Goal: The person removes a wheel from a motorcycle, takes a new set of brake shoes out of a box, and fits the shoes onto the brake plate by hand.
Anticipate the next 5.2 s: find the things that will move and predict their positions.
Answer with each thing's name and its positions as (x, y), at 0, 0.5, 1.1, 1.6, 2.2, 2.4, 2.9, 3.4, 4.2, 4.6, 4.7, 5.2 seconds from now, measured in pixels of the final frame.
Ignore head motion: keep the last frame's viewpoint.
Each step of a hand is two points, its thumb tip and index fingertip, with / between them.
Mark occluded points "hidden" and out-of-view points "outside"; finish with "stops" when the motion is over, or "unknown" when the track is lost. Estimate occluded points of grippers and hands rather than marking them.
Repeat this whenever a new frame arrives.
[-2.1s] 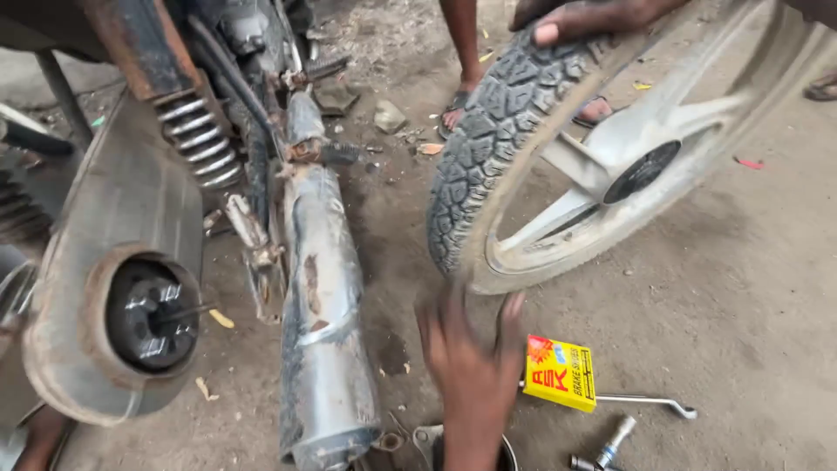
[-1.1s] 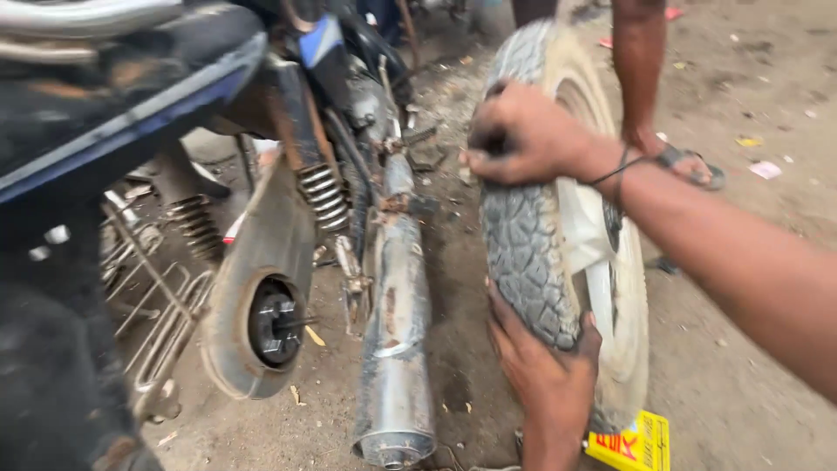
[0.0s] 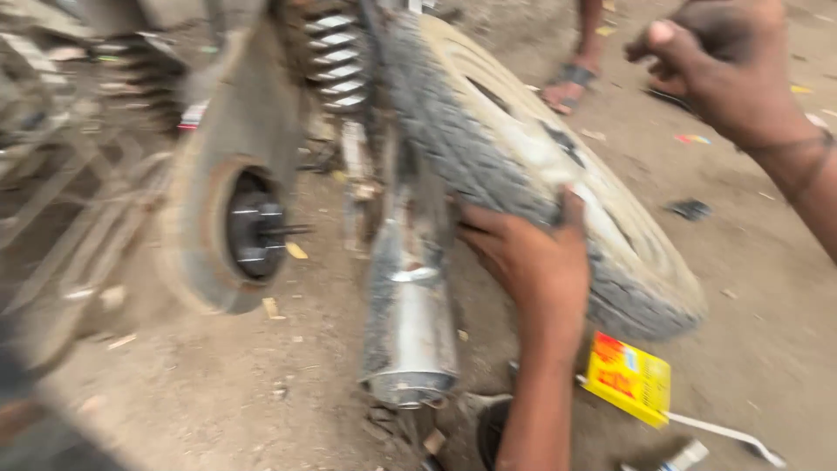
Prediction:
motorcycle wheel with knobby tyre: (539, 177) (585, 193) (612, 278) stops
yellow brake shoe box: (629, 378) (629, 378) (629, 378) (651, 372) (661, 409) (660, 408) (668, 415) (662, 431) (646, 416) (639, 408) stops
left hand: (569, 192)/(453, 202) (609, 234)/(558, 209) (631, 369)/(624, 360) (595, 356)/(590, 347) (686, 469)/(646, 368) (678, 460)/(644, 369) (671, 467)/(655, 375) outside/(651, 391) (660, 439)/(636, 390) (633, 433)/(622, 374) (631, 430)/(621, 374) (608, 406)/(609, 386)
right hand: (653, 37)/(643, 61) (646, 433)/(640, 443) outside (641, 406)/(670, 343) (696, 458)/(669, 399) (681, 434)/(668, 399) (672, 430)/(674, 401) (664, 440)/(668, 428) (650, 433)/(647, 419) (642, 419)/(636, 413) (639, 420)/(634, 412) (655, 414)/(650, 407)

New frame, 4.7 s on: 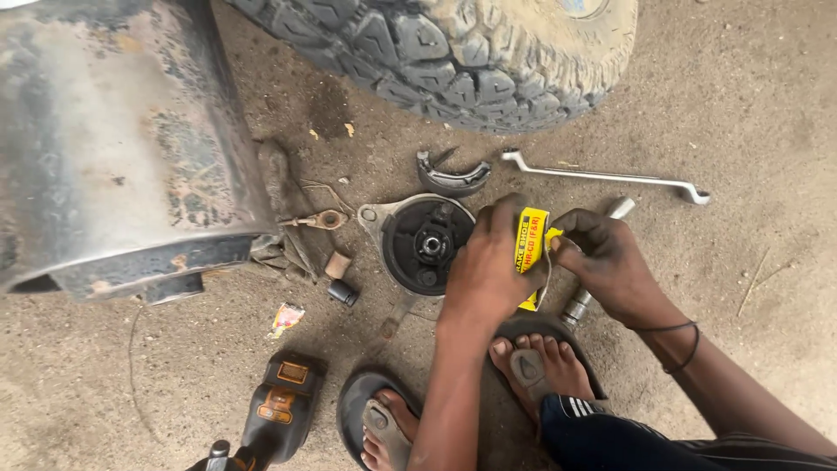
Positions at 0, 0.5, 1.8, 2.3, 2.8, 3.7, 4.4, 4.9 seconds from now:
yellow brake shoe box: (534, 249) (533, 254) (587, 273) (628, 226) (700, 244) (695, 255) stops
new silver brake shoe: hidden hidden hidden (558, 253) (514, 272) (527, 260) (444, 250) (434, 248)
left hand: (540, 269)/(517, 199) (506, 248)/(504, 221) (458, 213)/(470, 207) (513, 286)/(522, 271) (483, 248)/(474, 242) (498, 240)/(488, 236) (425, 196)/(444, 223) (422, 199)/(439, 217)
right hand: (553, 248)/(546, 241) (572, 233)/(568, 225) (627, 275)/(649, 226) (669, 217)/(686, 204) (742, 215)/(759, 220) (530, 301)/(553, 296) (481, 177)/(453, 152) (474, 198)/(466, 182)

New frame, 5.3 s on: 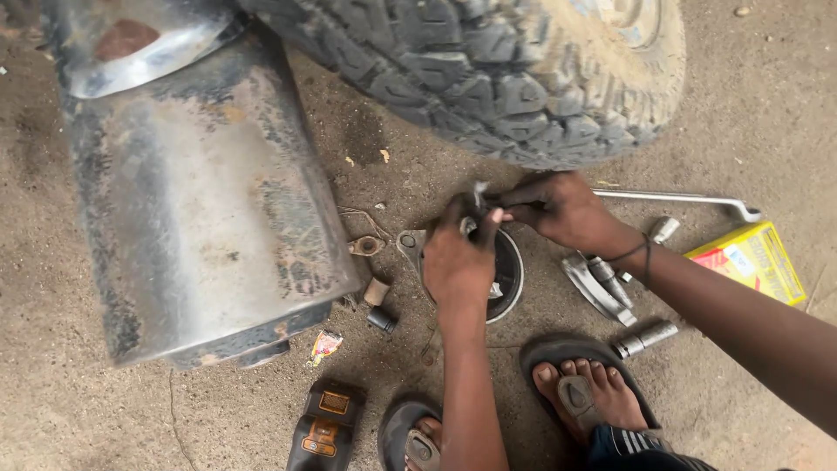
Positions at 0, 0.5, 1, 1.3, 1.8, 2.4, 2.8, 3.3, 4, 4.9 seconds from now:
new silver brake shoe: (476, 255) (467, 262) (458, 269) (501, 283) (526, 303) (486, 295) (424, 297) (451, 297) (481, 294) (514, 278)
new silver brake shoe: (598, 289) (598, 289) (598, 289) (598, 289) (598, 289) (598, 289) (598, 289) (566, 299) (605, 276) (599, 285)
small dark coil spring: hidden hidden (523, 235) (521, 266) (535, 271) (499, 256) (453, 264) (483, 263) (511, 253) (537, 246)
left hand: (488, 220)/(466, 206) (476, 199)/(465, 203) (411, 227)/(458, 244) (442, 226)/(488, 217) (476, 228)/(501, 290) (504, 266)/(494, 240) (439, 267)/(432, 248) (466, 266)/(459, 237) (495, 256)/(484, 235) (525, 252)/(512, 226)
right hand: (508, 220)/(496, 204) (503, 182)/(494, 144) (527, 256)/(522, 232) (535, 288)/(534, 259) (555, 300)/(551, 276) (578, 274)/(574, 258) (593, 269)/(594, 259) (555, 302)/(551, 279) (589, 281)/(588, 259) (567, 291)/(588, 278)

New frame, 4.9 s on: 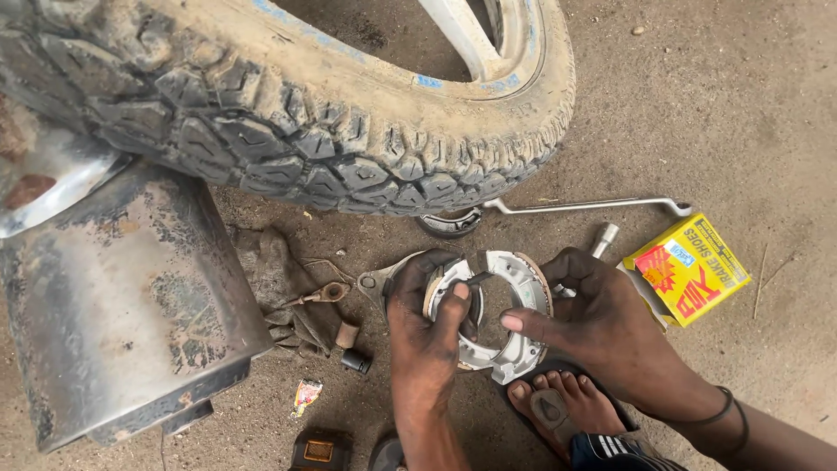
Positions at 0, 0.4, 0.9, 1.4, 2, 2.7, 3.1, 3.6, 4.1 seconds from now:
new silver brake shoe: (447, 314) (451, 307) (457, 308) (468, 308) (426, 334) (263, 370) (351, 332) (389, 317) (409, 309)
new silver brake shoe: (530, 311) (535, 306) (543, 288) (543, 283) (454, 344) (300, 362) (388, 316) (431, 308) (442, 302)
worn dark brake shoe: (449, 224) (449, 224) (449, 224) (449, 224) (450, 258) (480, 305) (496, 301) (496, 301) hidden
small dark coil spring: hidden hidden hidden hidden hidden (424, 239) (447, 235) (462, 335) (430, 330)
left hand: (466, 285)/(455, 261) (470, 286)/(457, 258) (478, 289)/(462, 260) (498, 282)/(492, 263) (438, 304)/(423, 307) (250, 340)/(237, 338) (336, 288)/(334, 276) (397, 269)/(387, 250) (422, 262)/(414, 244)
right hand: (510, 318)/(533, 303) (513, 317)/(536, 300) (522, 301)/(524, 256) (531, 308)/(525, 254) (475, 284)/(476, 251) (448, 293)/(441, 282) (448, 228)/(450, 219) (498, 325)/(486, 304) (480, 322)/(456, 321)

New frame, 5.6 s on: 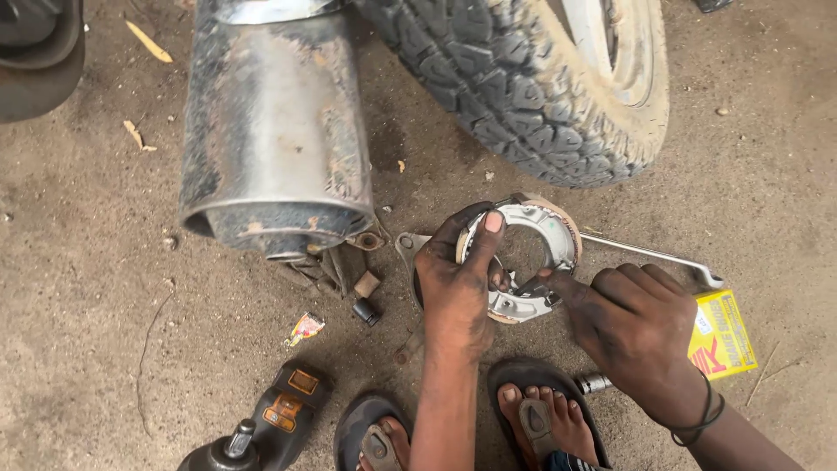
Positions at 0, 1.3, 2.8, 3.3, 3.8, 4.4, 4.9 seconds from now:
new silver brake shoe: (479, 268) (510, 277) (516, 384) (514, 386) (508, 377) (512, 377) (506, 374)
new silver brake shoe: (560, 246) (582, 266) (570, 387) (567, 387) (554, 389) (554, 388) (547, 387)
small dark coil spring: (531, 284) (572, 291) hidden hidden hidden (531, 400) (529, 396)
left hand: (497, 221)/(493, 213) (519, 237)/(513, 232) (479, 350)/(510, 369) (513, 352)/(513, 365) (511, 331)/(510, 340) (502, 338)/(515, 357) (492, 337)/(513, 358)
right hand: (560, 294)/(565, 291) (589, 300)/(583, 289) (550, 354)/(530, 348) (540, 357)/(519, 345) (519, 349)/(511, 310) (525, 357)/(527, 336) (523, 359)/(527, 348)

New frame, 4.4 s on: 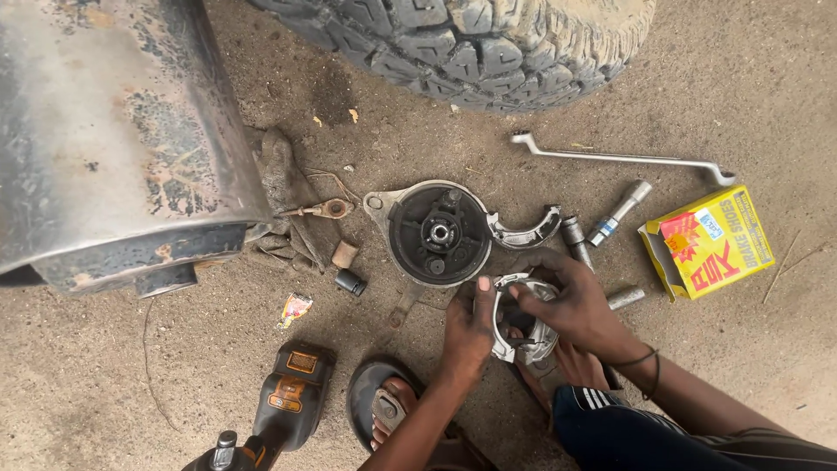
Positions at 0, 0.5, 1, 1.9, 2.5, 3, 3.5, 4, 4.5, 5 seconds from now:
new silver brake shoe: (502, 318) (495, 315) (486, 313) (480, 317) (478, 315) stops
new silver brake shoe: (544, 324) (537, 325) (540, 319) (541, 312) (539, 310) (536, 308) stops
left hand: (485, 280)/(504, 295) (475, 280)/(502, 297) (465, 281)/(490, 302) (506, 299)/(491, 293) (518, 308)/(493, 290) (514, 343)/(494, 285) (517, 335)/(488, 280) (506, 315)/(468, 282) (478, 309)/(454, 295) (480, 319)/(484, 341)
right hand: (510, 298)/(512, 274) (508, 301)/(511, 288) (521, 303)/(512, 275) (542, 332)/(522, 269) (535, 332)/(516, 264) (527, 326)/(517, 266) (536, 323)/(518, 264) (525, 336)/(513, 260) stops

